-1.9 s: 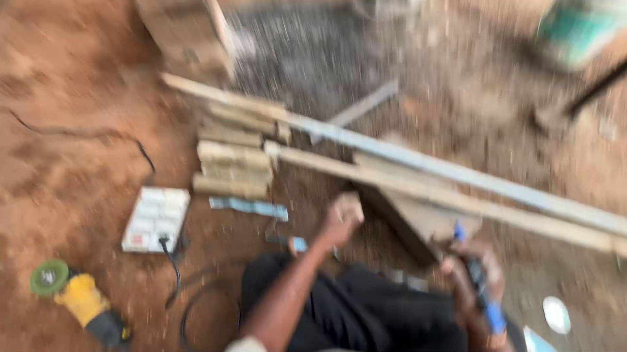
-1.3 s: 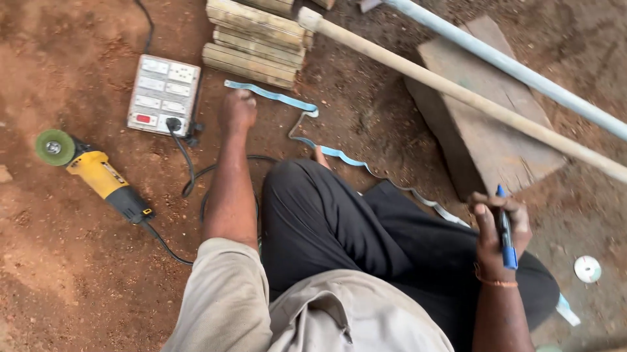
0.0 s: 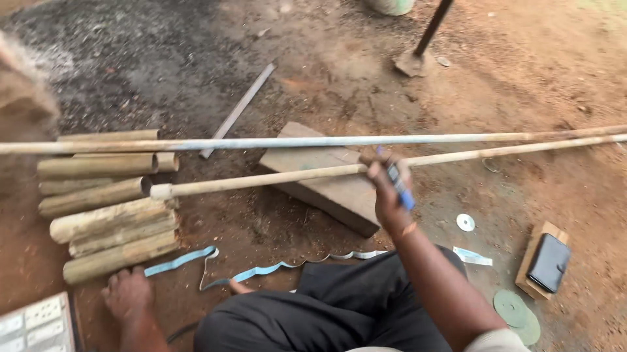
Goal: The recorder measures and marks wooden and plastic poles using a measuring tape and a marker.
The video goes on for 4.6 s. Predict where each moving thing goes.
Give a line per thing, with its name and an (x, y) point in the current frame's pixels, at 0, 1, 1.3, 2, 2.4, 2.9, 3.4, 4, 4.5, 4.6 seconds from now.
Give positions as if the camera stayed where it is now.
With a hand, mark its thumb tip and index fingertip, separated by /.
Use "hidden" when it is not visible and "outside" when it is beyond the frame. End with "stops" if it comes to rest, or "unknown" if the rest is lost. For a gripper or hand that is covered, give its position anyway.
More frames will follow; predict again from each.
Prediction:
blue and white measuring tape: (260, 271) (279, 240) (402, 188) (405, 233) (384, 248) (398, 245) (400, 247) (305, 238) stops
blue and black marker: (396, 181) (334, 229) (476, 186) (447, 221) (469, 267) outside (360, 211) (234, 204) (223, 201) (225, 201)
left hand: (145, 272)/(141, 270) (272, 200)/(269, 192) (258, 177)/(261, 170) (344, 221)/(346, 207) (328, 223)/(327, 217) (320, 234)/(319, 224) (312, 208)/(313, 205) (197, 208)/(199, 210) (188, 210)/(191, 218) (189, 210)/(191, 217)
right hand: (366, 174)/(369, 161) (305, 238)/(300, 209) (437, 191)/(439, 168) (420, 214)/(429, 194) (421, 239)/(447, 225) outside (334, 205)/(339, 188) (218, 204)/(214, 196) (208, 205)/(204, 195) (210, 207)/(206, 196)

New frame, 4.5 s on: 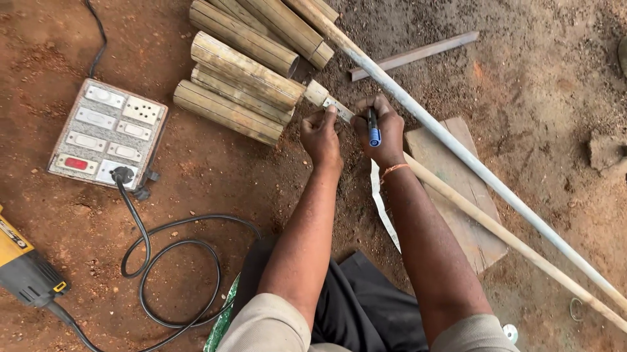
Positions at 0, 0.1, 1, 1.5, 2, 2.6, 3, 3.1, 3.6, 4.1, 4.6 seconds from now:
blue and white measuring tape: (378, 196) (380, 199) (421, 156) (440, 166) (383, 140) (409, 165) (433, 170) (435, 171) (444, 202) (436, 182) (418, 171)
blue and black marker: (373, 127) (374, 128) (486, 191) (493, 210) (460, 199) (453, 190) (452, 182) (461, 190) (580, 296) (549, 262) (534, 255)
long beige pole with end fitting: (480, 217) (480, 217) (472, 202) (467, 197) (429, 184) (387, 165) (400, 164) (402, 163) (371, 143) (369, 148) (367, 138)
left hand: (331, 107)/(325, 115) (332, 107)/(324, 113) (337, 87)/(335, 93) (316, 71)/(302, 70) (238, 24)/(237, 20) (384, 99)/(379, 82) (441, 169)/(419, 160) (431, 164)/(411, 159) (339, 108)/(323, 106) (329, 106)/(313, 102) (330, 98)/(322, 83)
right hand: (356, 119)/(361, 107) (355, 121)/(361, 108) (455, 181)/(459, 179) (478, 196)/(486, 191) (472, 176)/(463, 175) (445, 179)/(448, 175) (456, 164)/(451, 162) (469, 170)/(461, 170) (541, 284)/(546, 275) (542, 251)/(543, 243) (522, 243)/(526, 240)

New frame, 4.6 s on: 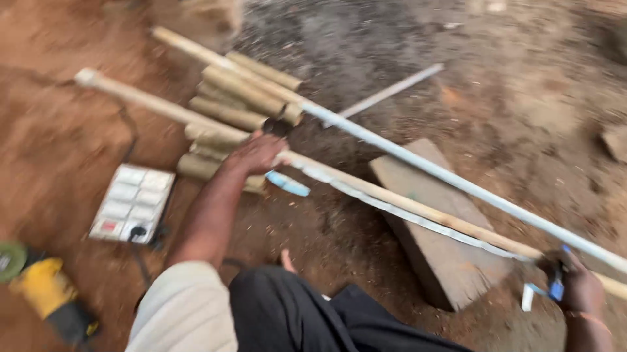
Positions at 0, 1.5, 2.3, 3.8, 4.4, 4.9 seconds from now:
blue and white measuring tape: (392, 208) (358, 204) (396, 220) (355, 205) (343, 213) (319, 205)
blue and black marker: (559, 276) (522, 262) (512, 242) (417, 216) (399, 208) (404, 217)
long beige pole with end fitting: (362, 186) (330, 194) (346, 185) (329, 186) (332, 190) (319, 189)
left hand: (288, 163)/(281, 152) (223, 161)/(215, 150) (437, 210)/(422, 198) (348, 198)/(330, 183) (380, 201)/(357, 191) (386, 209)/(363, 205)
right hand: (540, 263)/(543, 259) (515, 237)/(506, 236) (491, 239)/(498, 232) (406, 196)/(408, 193) (392, 202)/(398, 196) (401, 206)/(404, 197)

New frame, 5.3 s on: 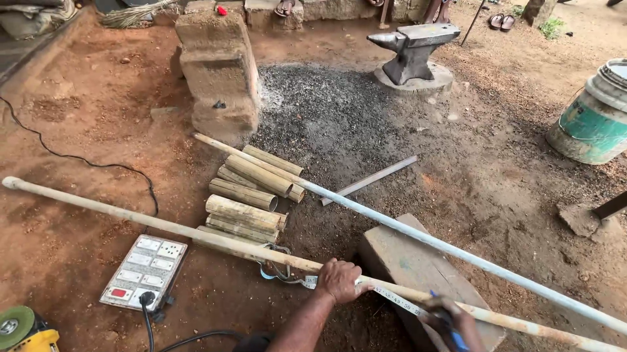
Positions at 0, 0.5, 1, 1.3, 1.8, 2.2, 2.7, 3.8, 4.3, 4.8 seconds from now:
blue and white measuring tape: (312, 282) (371, 291) (369, 283) (375, 288) (384, 296) (384, 294) (369, 294) (362, 291) (379, 279) (354, 284)
blue and black marker: (449, 326) outside (511, 338) (520, 350) outside (543, 350) outside (493, 332) (518, 338) (485, 324)
long beige pole with end fitting: (313, 267) (309, 264) (310, 262) (328, 269) (340, 279) (334, 277) (338, 279) (324, 279) (320, 254) (316, 271)
left hand: (373, 288)/(353, 282) (363, 287)/(345, 279) (360, 281)/(345, 273) (365, 286)/(349, 278) (374, 297)/(358, 289) (368, 291)/(349, 284) (351, 292)/(336, 282) (352, 288)/(336, 281) (363, 281)/(351, 273) (338, 282)/(321, 275)
right hand: (453, 299)/(431, 302) (475, 350)/(479, 339) (501, 322)/(504, 315) (509, 330)/(510, 327) (525, 337)/(546, 332) (518, 325)/(532, 320) (494, 340)/(514, 341) (491, 318)/(500, 313) (498, 326)/(508, 324) (472, 316)/(486, 311)

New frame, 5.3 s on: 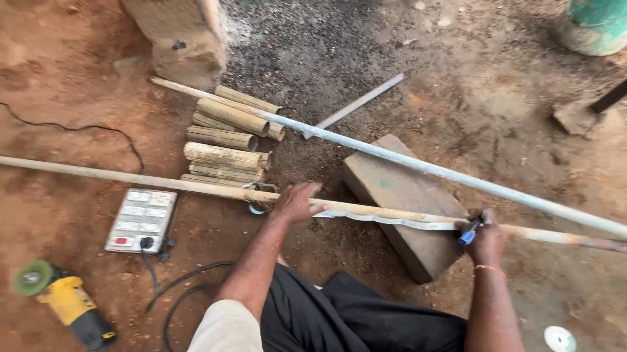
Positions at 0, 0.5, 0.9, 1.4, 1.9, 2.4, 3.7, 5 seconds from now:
blue and white measuring tape: (338, 214) (345, 239) (333, 232) (334, 241) (338, 243) (335, 238) (306, 237) (304, 237)
blue and black marker: (471, 231) (475, 240) (476, 234) (471, 238) (492, 237) (518, 236) (480, 224) (436, 286)
long beige pole with end fitting: (304, 202) (316, 209) (301, 198) (300, 213) (301, 212) (306, 207) (335, 219) (350, 218)
left hand: (330, 201)/(316, 183) (389, 28)/(365, 25) (452, 226)/(452, 223) (449, 234)/(446, 229) (446, 233)/(449, 232) (448, 229)/(448, 225) (434, 226)/(434, 217) (432, 227)/(434, 222)
right hand: (459, 225)/(472, 218) (481, 224)/(478, 226) (465, 228)/(477, 221) (465, 232)/(472, 225) (621, 64)/(604, 68) (486, 220)/(486, 214) (457, 224)/(458, 218) (422, 275)/(419, 264)

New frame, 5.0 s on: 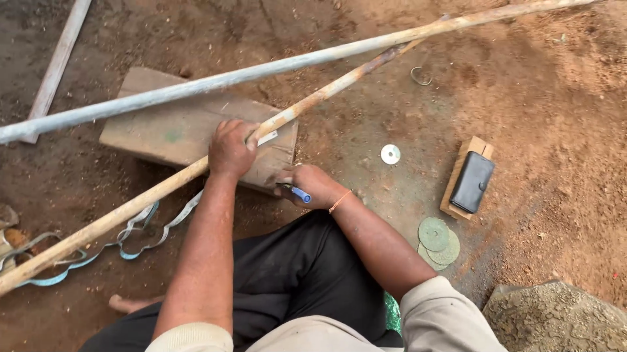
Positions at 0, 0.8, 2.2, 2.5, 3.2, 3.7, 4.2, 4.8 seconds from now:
blue and white measuring tape: (162, 235) (156, 236) (169, 188) (162, 175) (179, 232) (179, 232) (179, 232) (206, 218)
blue and black marker: (296, 192) (302, 181) (290, 169) (299, 146) (498, 208) (333, 207) (289, 216) (287, 223)
long beige pole with end fitting: (201, 166) (202, 161) (145, 171) stops
left hand: (260, 136)/(259, 129) (257, 129)/(258, 123) (249, 146)/(213, 126) (259, 158)/(241, 146) (231, 281)/(208, 251) (148, 302)/(121, 308) (175, 232)/(165, 232) (208, 220)/(197, 213)
right hand: (279, 193)/(270, 185) (280, 179)/(273, 169) (267, 161)/(265, 137) (274, 137)/(277, 112) (491, 194)/(502, 185) (320, 205)/(323, 191) (267, 217)/(265, 208) (268, 218)/(265, 206)

